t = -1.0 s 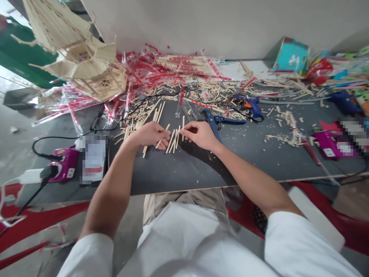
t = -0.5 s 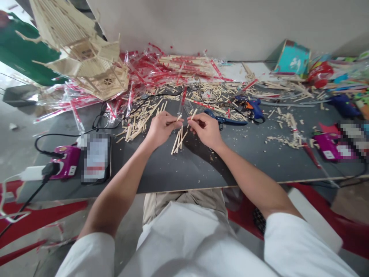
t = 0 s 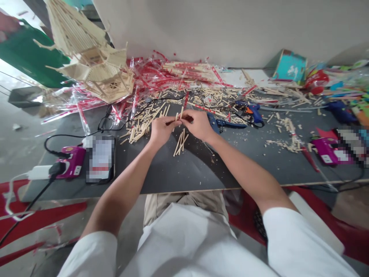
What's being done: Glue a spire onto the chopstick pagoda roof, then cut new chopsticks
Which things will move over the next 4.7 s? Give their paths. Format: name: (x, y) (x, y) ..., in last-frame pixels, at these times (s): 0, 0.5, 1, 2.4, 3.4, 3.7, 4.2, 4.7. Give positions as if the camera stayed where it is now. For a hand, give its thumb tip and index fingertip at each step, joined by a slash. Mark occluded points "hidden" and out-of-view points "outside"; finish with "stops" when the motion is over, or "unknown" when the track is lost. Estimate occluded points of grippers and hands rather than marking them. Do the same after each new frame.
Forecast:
short wooden chopstick pieces: (179, 117) (179, 121) (180, 120) (182, 122) (179, 125) (176, 121) (180, 129) (182, 138)
blue-handled cutting shears: (221, 123) (221, 123) (221, 123) (221, 123) (216, 134) (218, 133) (216, 134) (205, 138)
left hand: (179, 120)/(180, 123) (181, 121)/(181, 120) (183, 123)/(182, 123) (182, 127)/(182, 129) (183, 124)/(184, 127) (180, 120)/(182, 122) (184, 131)/(185, 134) (190, 139)/(187, 143)
right hand: (179, 120)/(178, 120) (180, 124)/(179, 117) (181, 120)/(180, 118) (181, 119)/(185, 122) (202, 123)/(206, 116) (213, 144)/(224, 120) (216, 134)/(221, 143) (204, 138)/(212, 145)

